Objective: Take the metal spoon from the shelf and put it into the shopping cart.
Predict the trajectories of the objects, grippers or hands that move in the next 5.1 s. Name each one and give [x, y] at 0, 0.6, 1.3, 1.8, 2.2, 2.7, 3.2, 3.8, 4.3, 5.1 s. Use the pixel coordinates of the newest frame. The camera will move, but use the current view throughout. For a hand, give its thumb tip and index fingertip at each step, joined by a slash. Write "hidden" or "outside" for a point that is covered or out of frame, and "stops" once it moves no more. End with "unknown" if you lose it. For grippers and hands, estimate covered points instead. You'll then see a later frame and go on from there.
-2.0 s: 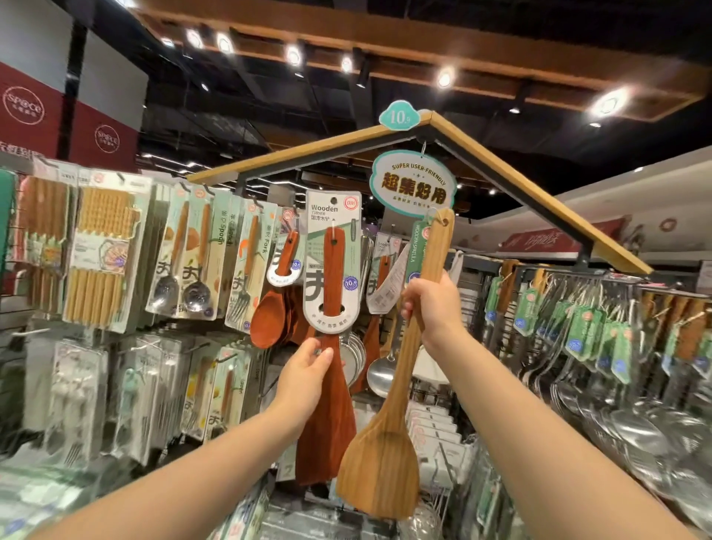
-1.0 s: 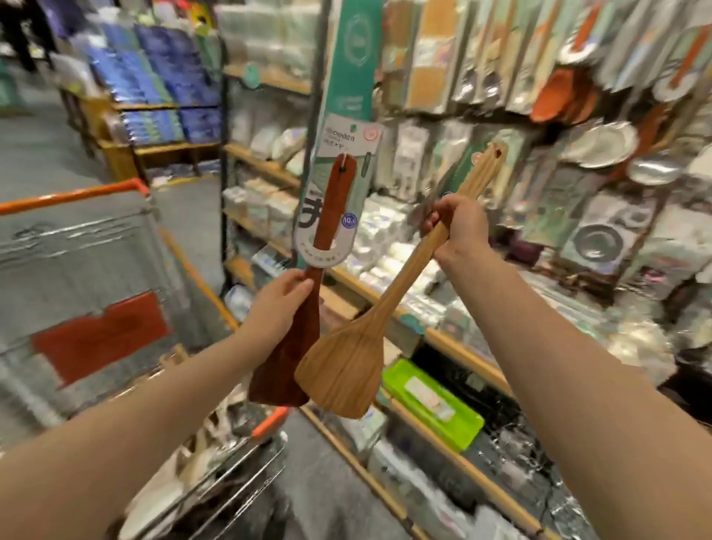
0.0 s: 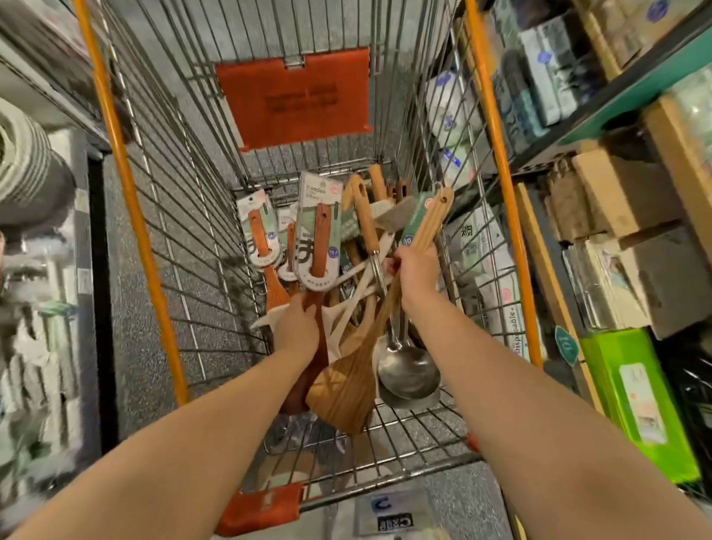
striped bamboo spatula: [384, 312] [378, 328] hidden hidden hidden hidden hidden hidden hidden hidden
left hand: [307, 304]/[303, 296] [336, 289]/[314, 250] unknown
right hand: [396, 255]/[405, 245] [407, 269]/[428, 261] outside unknown

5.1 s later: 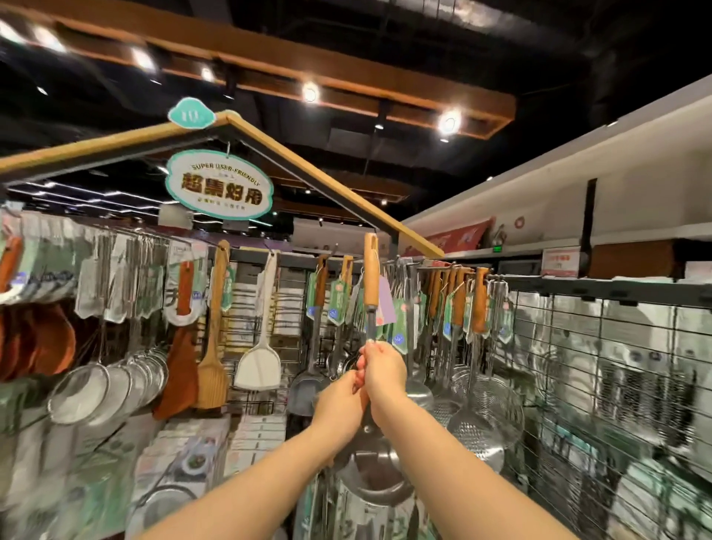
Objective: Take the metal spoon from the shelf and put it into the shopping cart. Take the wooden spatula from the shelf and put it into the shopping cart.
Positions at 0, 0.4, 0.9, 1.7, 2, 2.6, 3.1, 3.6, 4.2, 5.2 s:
steel ladle with wooden handle: [370, 365] [365, 365] [353, 360] [346, 340] [343, 342] [337, 337] [342, 338] [336, 341] stops
left hand: [369, 380]/[372, 388] [359, 382]/[363, 393] [341, 389]/[346, 393] [270, 381]/[281, 379] [279, 392]/[290, 385] [262, 401]/[273, 391] [267, 401]/[276, 389] [251, 434]/[265, 422] unknown
right hand: [369, 345]/[358, 355] [361, 348]/[353, 359] [352, 348]/[345, 358] [336, 362]/[355, 343] [331, 377]/[350, 344] [329, 373]/[341, 341] [330, 384]/[336, 353] [303, 430]/[318, 403] unknown

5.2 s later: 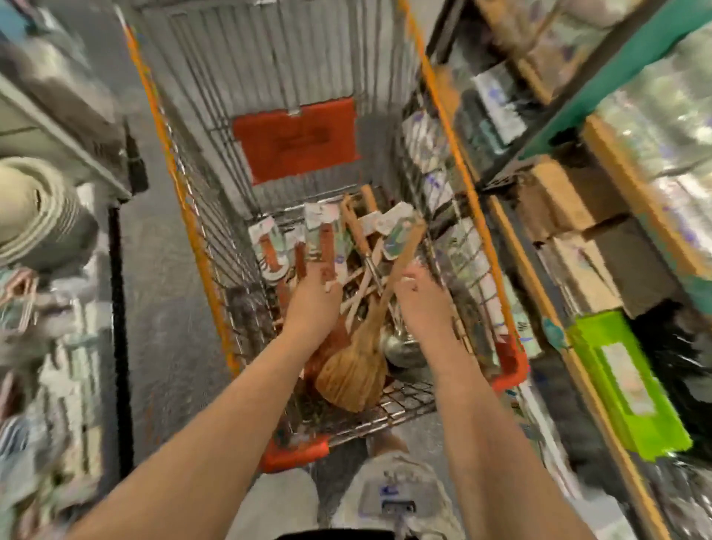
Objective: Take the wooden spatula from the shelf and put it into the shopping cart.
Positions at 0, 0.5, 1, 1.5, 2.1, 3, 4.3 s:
striped bamboo spatula: [378, 314] [376, 306] [385, 300] [438, 289] hidden hidden hidden
light bamboo spatula: hidden [384, 310] [390, 302] [428, 293] outside hidden hidden
left hand: [334, 277]/[319, 257] [376, 288]/[371, 295] [390, 288]/[384, 287] [462, 233]/[471, 280] unknown
right hand: [397, 276]/[395, 268] [388, 267]/[396, 276] [383, 255]/[389, 260] [462, 187]/[455, 201] unknown

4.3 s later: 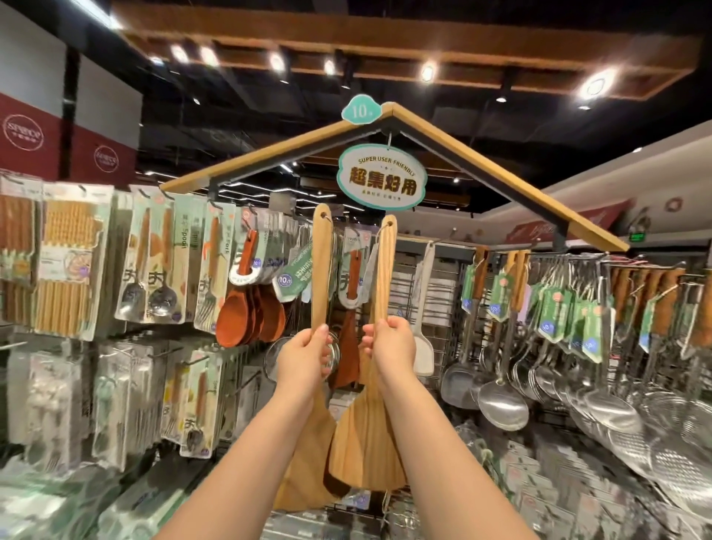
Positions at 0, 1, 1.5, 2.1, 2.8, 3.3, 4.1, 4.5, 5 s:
striped bamboo spatula: [378, 354] [377, 323] [368, 321] stops
light bamboo spatula: [317, 356] [293, 325] [337, 369] [353, 426] [379, 370] [383, 357] [370, 363] [377, 357] [380, 357]
left hand: [323, 324]/[333, 340] [300, 305]/[309, 320] [342, 345]/[354, 361] [361, 394]/[371, 400] [364, 397]/[379, 383] [366, 398]/[379, 383] [360, 403]/[374, 388] [363, 400]/[376, 383] [366, 396]/[379, 379]
right hand: [382, 322]/[377, 318] [380, 315]/[382, 326] [386, 363]/[373, 363] [349, 451]/[354, 479] [379, 375]/[374, 383] [383, 370]/[376, 379] [372, 372]/[368, 380] [377, 369]/[374, 373] [381, 362]/[377, 371]

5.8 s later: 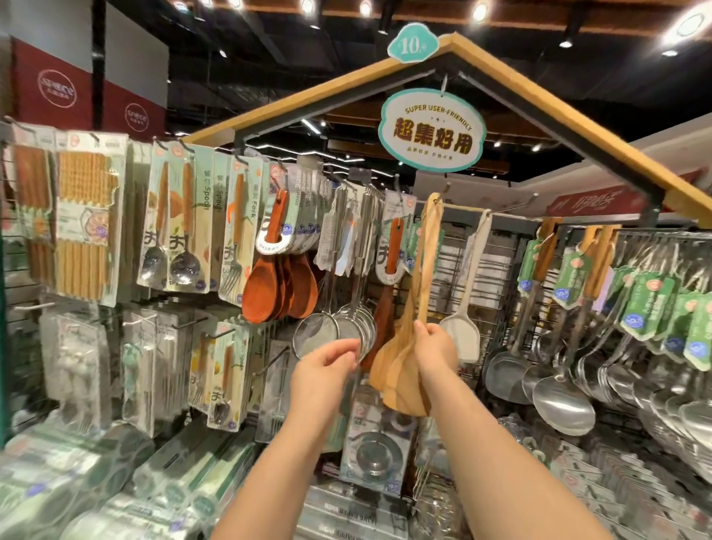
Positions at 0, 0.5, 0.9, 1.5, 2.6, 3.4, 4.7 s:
light bamboo spatula: [422, 306] [418, 287] stops
left hand: [352, 355]/[362, 338] [355, 379]/[366, 363] [372, 440]/[385, 424] outside unknown
right hand: [420, 322]/[414, 335] [412, 368]/[420, 373] [396, 438]/[405, 423] outside unknown

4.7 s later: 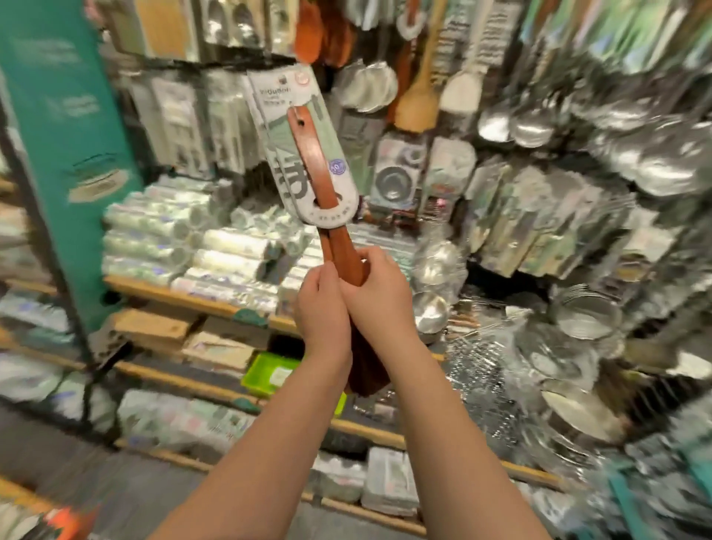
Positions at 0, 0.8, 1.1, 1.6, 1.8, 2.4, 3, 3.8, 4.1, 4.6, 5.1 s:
red-brown wooden spatula with card label: [337, 232] [346, 84] [355, 54] [380, 28] [391, 17] [394, 25] [393, 24] [394, 23] [395, 20] [398, 25] [394, 37]
red-brown wooden spatula with card label: [326, 243] [332, 93] [339, 71] [315, 26] [310, 14] [318, 20] [324, 23] [341, 19] [340, 15] [339, 7] [333, 18]
left hand: [332, 264]/[352, 269] [332, 114]/[336, 123] [338, 91]/[346, 96] [315, 48]/[325, 57] [311, 36]/[318, 49] [317, 36]/[327, 44] [322, 38]/[333, 48] [338, 32]/[347, 38] [338, 26]/[347, 31] [337, 22]/[345, 30] [330, 36]/[337, 42]
right hand: [327, 269]/[342, 262] [335, 116]/[351, 113] [344, 90]/[358, 87] [369, 58]/[384, 53] [384, 45]/[397, 41] [390, 50]/[400, 48] [388, 51]/[395, 49] [388, 47]/[393, 44] [390, 39]/[397, 37] [395, 40]/[401, 41] [389, 64]/[401, 67]

